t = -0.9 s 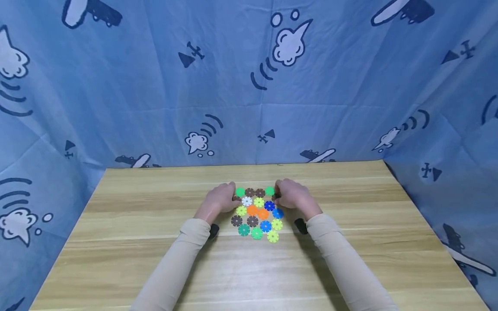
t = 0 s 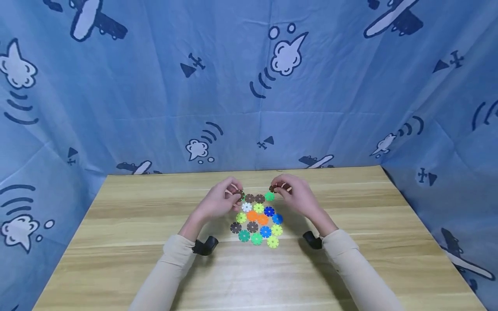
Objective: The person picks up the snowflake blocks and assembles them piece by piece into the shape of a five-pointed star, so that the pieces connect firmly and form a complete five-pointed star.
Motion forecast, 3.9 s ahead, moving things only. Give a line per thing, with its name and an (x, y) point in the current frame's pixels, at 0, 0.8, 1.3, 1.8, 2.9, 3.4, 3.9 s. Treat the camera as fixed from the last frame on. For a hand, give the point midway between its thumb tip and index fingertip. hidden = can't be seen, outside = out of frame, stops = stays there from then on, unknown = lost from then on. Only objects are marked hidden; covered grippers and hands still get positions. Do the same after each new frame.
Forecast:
brown snowflake block: (240, 194) (251, 196) (253, 199) (251, 201) (249, 196) (245, 191) (242, 190)
brown snowflake block: (274, 188) (260, 194) (259, 199) (257, 198) (258, 193) (249, 184) (247, 181)
left hand: (249, 195) (259, 197) (261, 200) (258, 204) (258, 199) (253, 193) (251, 192)
right hand: (281, 187) (272, 194) (274, 197) (273, 199) (270, 191) (275, 191) (278, 211)

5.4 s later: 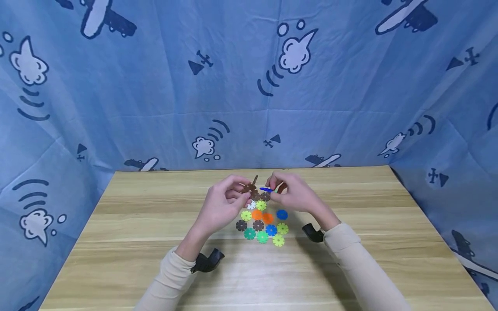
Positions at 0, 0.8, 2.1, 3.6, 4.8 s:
brown snowflake block: (250, 189) (251, 191) (256, 192) (351, 178) (356, 194)
brown snowflake block: (254, 181) (256, 183) (261, 184) (361, 176) hidden
dark blue snowflake block: (266, 189) (262, 190) (265, 193) (361, 180) hidden
left hand: (258, 191) (260, 191) (265, 193) (253, 216) (250, 222)
right hand: (280, 194) (276, 191) (275, 195) (370, 183) (364, 173)

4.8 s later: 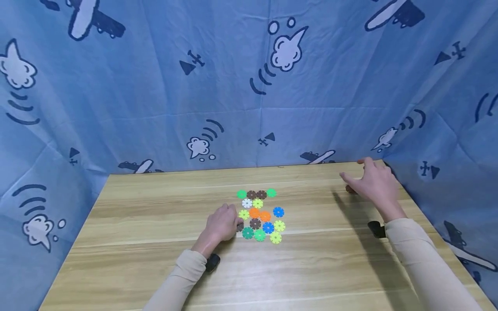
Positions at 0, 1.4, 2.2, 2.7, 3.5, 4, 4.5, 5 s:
brown snowflake block: (239, 226) (238, 199) (238, 198) (240, 193) (242, 193) (246, 198) stops
light blue snowflake block: (279, 212) (274, 209) (272, 195) (265, 184) (258, 193) (257, 197) stops
left hand: (247, 220) (252, 199) (252, 196) (253, 194) (255, 193) (258, 196) stops
right hand: (358, 169) (284, 208) (283, 197) (278, 185) (271, 192) (270, 196) stops

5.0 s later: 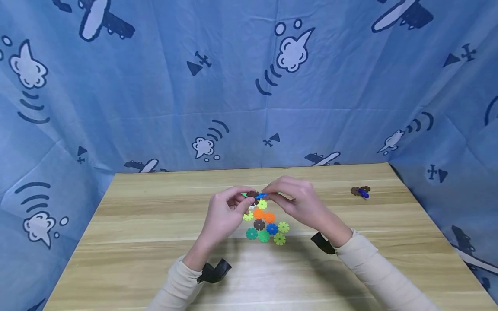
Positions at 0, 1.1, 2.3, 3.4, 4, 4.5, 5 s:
brown snowflake block: (252, 196) (243, 192) (243, 196) (249, 199) (248, 202) (251, 212) (256, 206)
light blue snowflake block: (261, 196) (245, 183) (245, 186) (253, 191) (253, 195) (255, 204) (262, 198)
orange snowflake block: (269, 218) (269, 218) (270, 212) (262, 197) (259, 201) (260, 213) (267, 205)
left hand: (264, 197) (253, 194) (254, 196) (260, 200) (259, 203) (262, 212) (268, 204)
right hand: (273, 196) (274, 202) (277, 209) (272, 196) (269, 200) (272, 209) (276, 207)

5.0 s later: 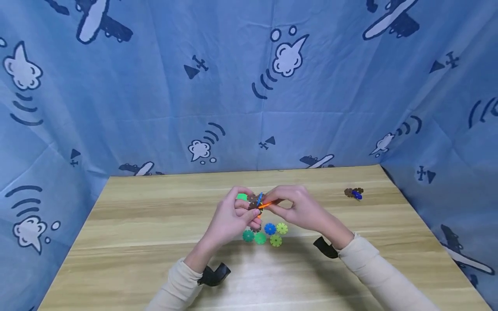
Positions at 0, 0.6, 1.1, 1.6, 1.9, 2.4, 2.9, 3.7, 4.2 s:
brown snowflake block: (254, 206) (306, 170) (335, 193) (341, 201) stops
light blue snowflake block: (259, 199) (315, 168) (344, 191) (350, 198) stops
orange snowflake block: (265, 206) (317, 173) (344, 195) (349, 203) stops
dark green snowflake block: (248, 236) (248, 236) (248, 236) (249, 236) (245, 235) (243, 209) (241, 206) (243, 203) (249, 201)
light blue snowflake block: (270, 229) (270, 229) (270, 229) (270, 229) (270, 229) (270, 229) (269, 230) (266, 209) (263, 194)
left hand: (265, 205) (267, 213) (256, 232) (259, 238) (256, 236) (256, 212) (255, 207) (256, 205) (262, 204)
right hand: (273, 208) (324, 176) (352, 199) (361, 209) (359, 205) (311, 199) (278, 224) (275, 209) (274, 196)

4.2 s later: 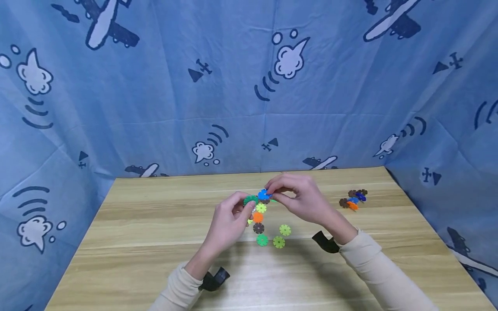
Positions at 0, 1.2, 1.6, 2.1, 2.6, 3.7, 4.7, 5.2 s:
dark green snowflake block: (251, 200) (258, 213) (258, 213) (257, 209) (248, 201) (251, 203) (252, 204) (255, 207)
light blue snowflake block: (265, 194) (266, 211) (266, 210) (265, 204) (248, 191) (251, 192) (253, 192) (257, 195)
yellow-green snowflake block: (285, 230) (285, 230) (285, 230) (285, 230) (285, 230) (284, 228) (267, 196) (265, 202)
left hand: (264, 205) (267, 221) (270, 220) (272, 215) (259, 200) (261, 203) (262, 204) (265, 206)
right hand: (276, 197) (280, 207) (279, 208) (275, 202) (278, 191) (295, 233) (278, 196) (275, 202)

